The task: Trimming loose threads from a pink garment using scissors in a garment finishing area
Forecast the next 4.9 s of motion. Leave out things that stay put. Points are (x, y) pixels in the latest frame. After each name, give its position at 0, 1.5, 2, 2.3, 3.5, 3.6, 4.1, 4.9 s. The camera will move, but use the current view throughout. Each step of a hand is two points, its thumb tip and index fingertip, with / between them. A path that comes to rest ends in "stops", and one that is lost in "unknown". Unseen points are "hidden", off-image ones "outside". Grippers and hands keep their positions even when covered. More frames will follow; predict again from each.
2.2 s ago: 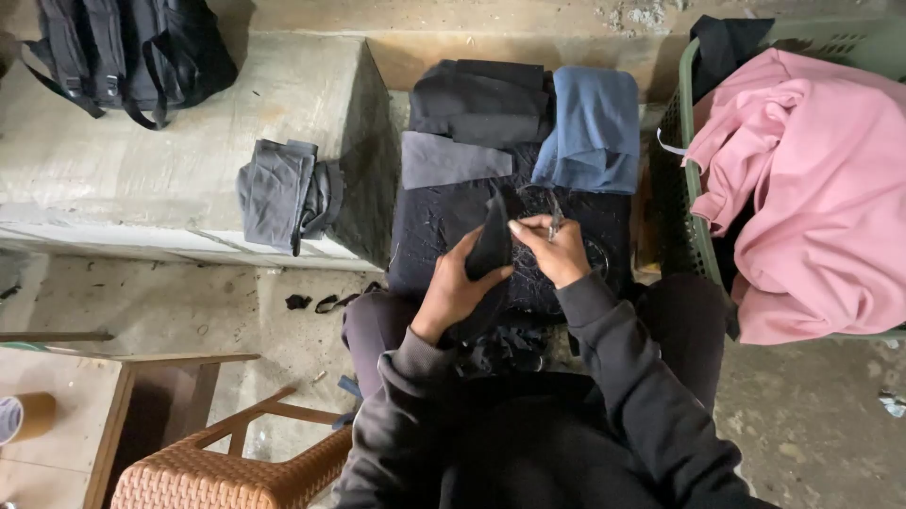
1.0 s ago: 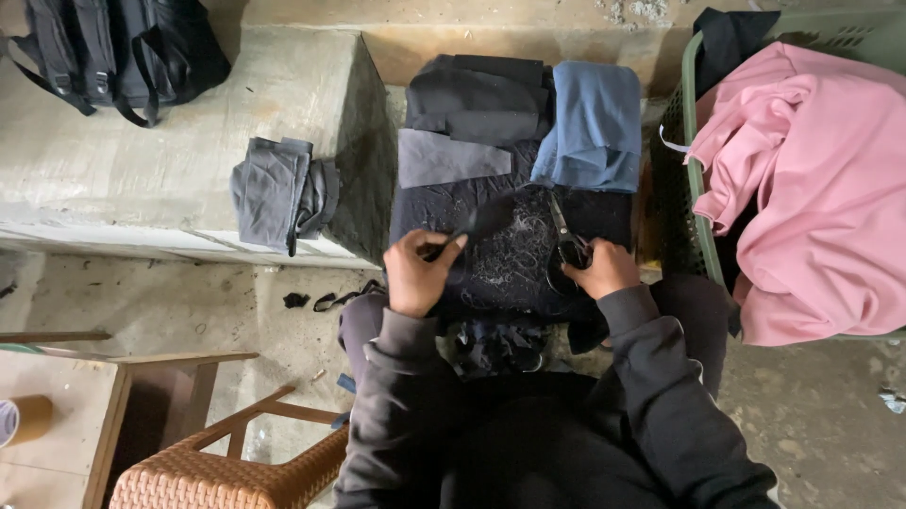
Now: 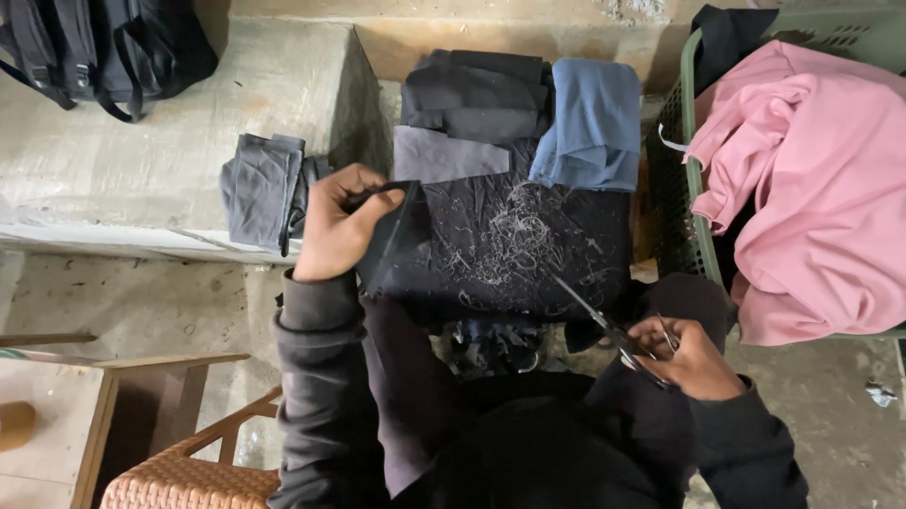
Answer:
dark grey fabric piece: (395, 233) (462, 95) stops
large black-handled scissors: (612, 331) (441, 164) (449, 168) (451, 155) stops
small thread snips: (667, 335) hidden hidden (536, 164) (628, 204) (627, 206) (610, 214) (600, 266)
left hand: (400, 196)/(391, 200) (355, 171)/(359, 177) (399, 192)/(395, 197) (489, 233)/(473, 213) (566, 240)/(569, 217) (559, 265)/(560, 251) (540, 307)/(550, 269) (511, 288)/(495, 252)
right hand: (634, 362)/(632, 339) (467, 182)/(460, 166) (475, 185)/(475, 159) (522, 171)/(528, 147) (616, 203)/(624, 193) (613, 204)/(623, 195) (593, 214)/(607, 204) (572, 288)/(600, 257)

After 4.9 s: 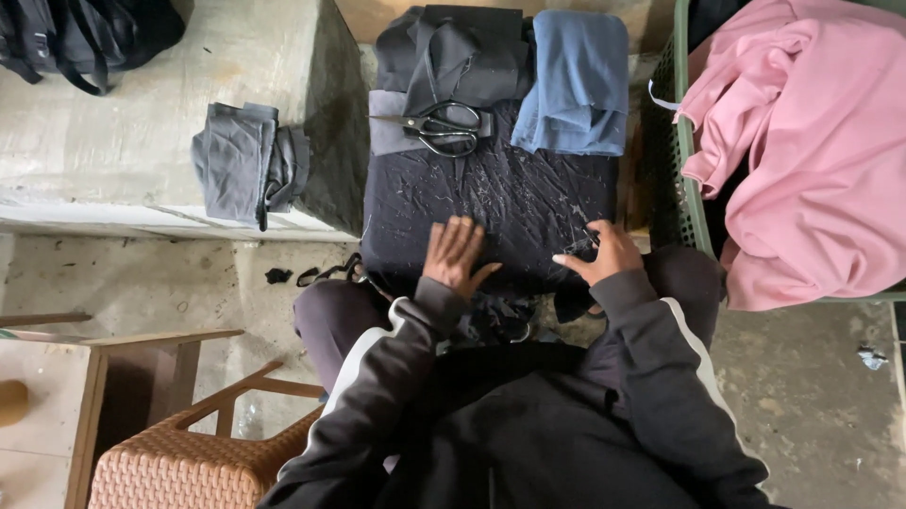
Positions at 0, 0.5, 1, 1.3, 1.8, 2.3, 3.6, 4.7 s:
small thread snips: (592, 236) (529, 297) (629, 241) (625, 236) (718, 220) (725, 223) outside outside
pink zippered garment: (801, 150) (801, 150) (801, 150) (801, 150) (801, 150) (801, 150) (863, 146) (838, 84)
left hand: (501, 261)/(483, 225) (517, 290)/(517, 268) (570, 273)/(581, 258) (539, 294)/(545, 287) (524, 325)/(503, 317) (657, 154)/(651, 141) (803, 6)/(783, 19) outside
right hand: (564, 259)/(592, 227) (523, 306)/(529, 300) (583, 236)/(593, 232) (588, 235)/(596, 231) (687, 202)/(696, 194) (688, 213)/(702, 206) outside outside

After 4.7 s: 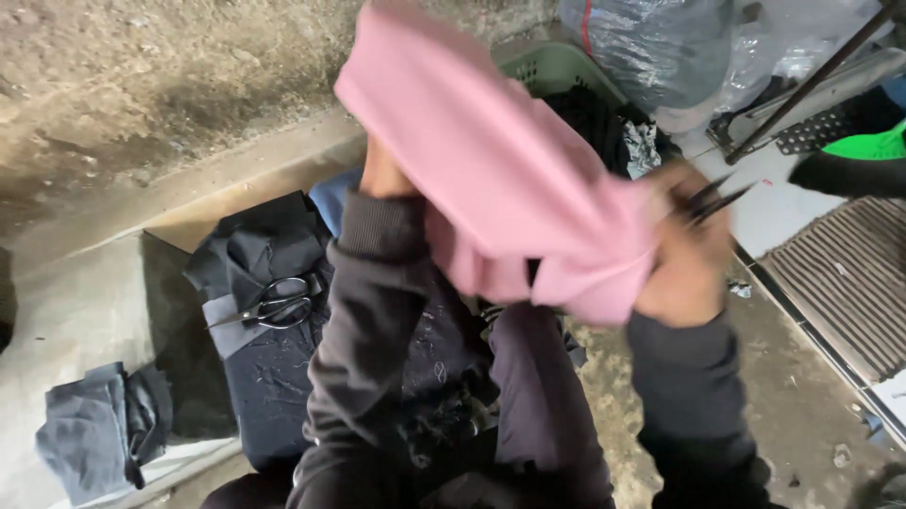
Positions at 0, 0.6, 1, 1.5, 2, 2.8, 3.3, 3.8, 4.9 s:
small thread snips: (711, 201) (402, 443) (520, 242) (440, 252) (333, 361) (423, 396) (380, 309) (385, 271) (402, 285)
pink zippered garment: (503, 177) (443, 305) (418, 327) (223, 350) (337, 386) (365, 373) (375, 370) (354, 374) (352, 360)
left hand: (445, 41)/(456, 29) (332, 206)/(353, 197) (231, 276)/(264, 268) (96, 284)/(159, 278) (239, 423)/(217, 351) (353, 388)/(349, 386) (317, 397)/(305, 387) (319, 382)/(255, 341) (255, 284)/(278, 288)
right hand: (651, 212)/(652, 199) (368, 493)/(365, 485) (482, 263)/(496, 185) (347, 272)/(387, 281) (311, 363)/(264, 373) (406, 437)/(392, 418) (376, 337)/(386, 332) (349, 292)/(346, 292) (372, 311)/(370, 292)

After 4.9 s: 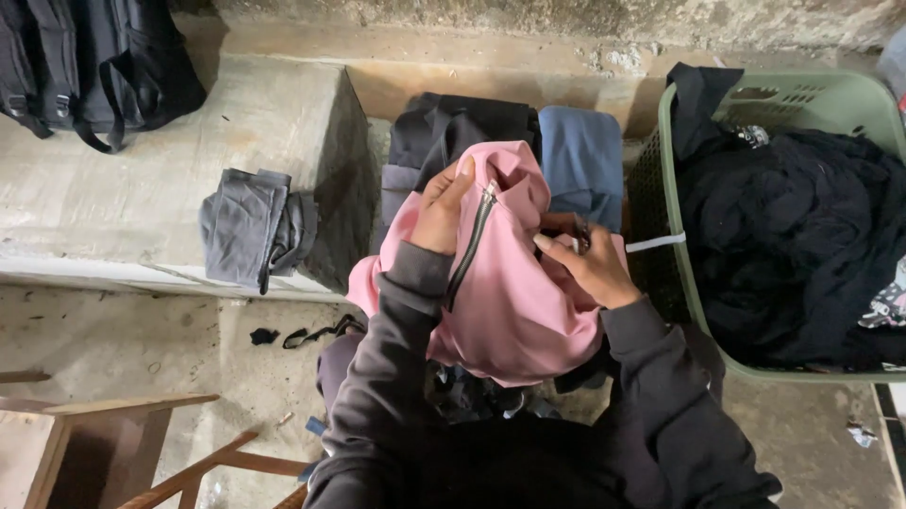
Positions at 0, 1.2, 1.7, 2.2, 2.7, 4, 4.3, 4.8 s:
small thread snips: (580, 236) (589, 173) (617, 183) (658, 169) (655, 187) (621, 230) (615, 218) (627, 212)
pink zippered garment: (493, 276) (497, 257) (497, 261) (502, 252) (503, 253) (493, 255) stops
left hand: (468, 157)/(484, 172) (498, 166)/(493, 167) (509, 180)/(490, 135) (505, 201)/(495, 196) (500, 203)/(495, 196) (520, 212)/(534, 214) (520, 214)/(541, 201) (525, 198)/(537, 207)
right hand: (538, 243)/(541, 224) (534, 177)/(535, 163) (560, 194)/(561, 184) (610, 194)/(608, 174) (595, 199)/(597, 190) (540, 229)/(546, 192) (541, 220)/(544, 194) (555, 209)/(559, 199)

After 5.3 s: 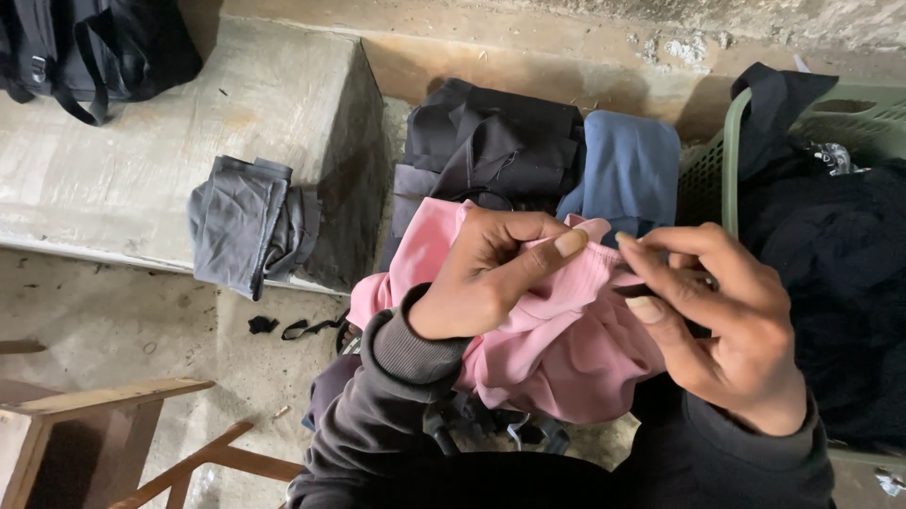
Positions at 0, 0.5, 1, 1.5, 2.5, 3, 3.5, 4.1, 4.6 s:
small thread snips: (648, 288) (644, 276) (643, 271) (642, 272) (643, 271) (648, 283) (645, 279) (683, 304) (662, 285)
left hand: (576, 244)/(588, 262) (580, 258)/(598, 263) (579, 254)/(585, 279) (579, 252)/(587, 269) (574, 251)/(588, 268) (574, 249)/(583, 269) (576, 258)/(575, 282) (583, 273)/(592, 276) (577, 251)/(584, 277)
right hand: (630, 299)/(623, 248) (626, 284)/(636, 257) (619, 275)/(631, 253) (623, 272)/(634, 252) (623, 265)/(633, 251) (623, 287)/(633, 253) (619, 284)/(635, 252) (622, 279)/(633, 274) (647, 291)/(639, 241)

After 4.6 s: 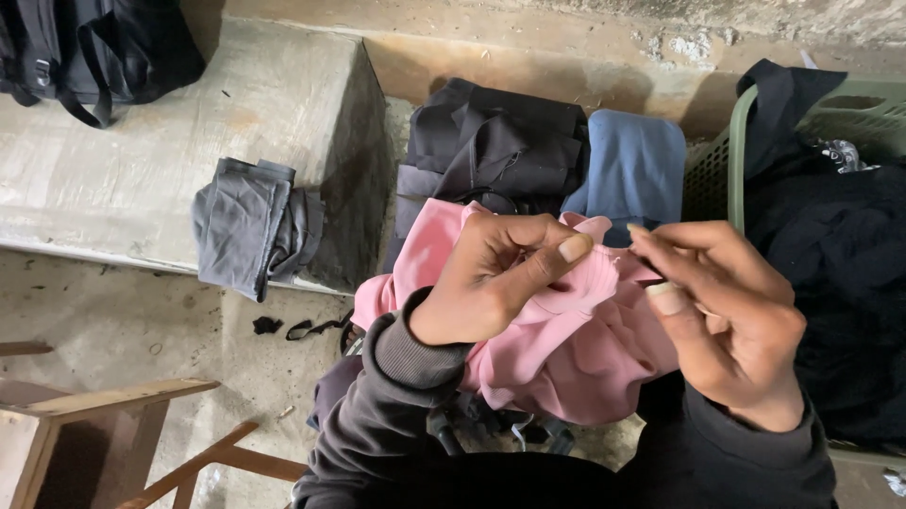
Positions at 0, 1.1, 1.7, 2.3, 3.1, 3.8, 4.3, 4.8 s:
right hand: (648, 289)/(640, 238) (642, 283)/(649, 258) (631, 285)/(640, 257) (629, 283)/(639, 257) (629, 283)/(640, 254) (621, 277)/(630, 257) stops

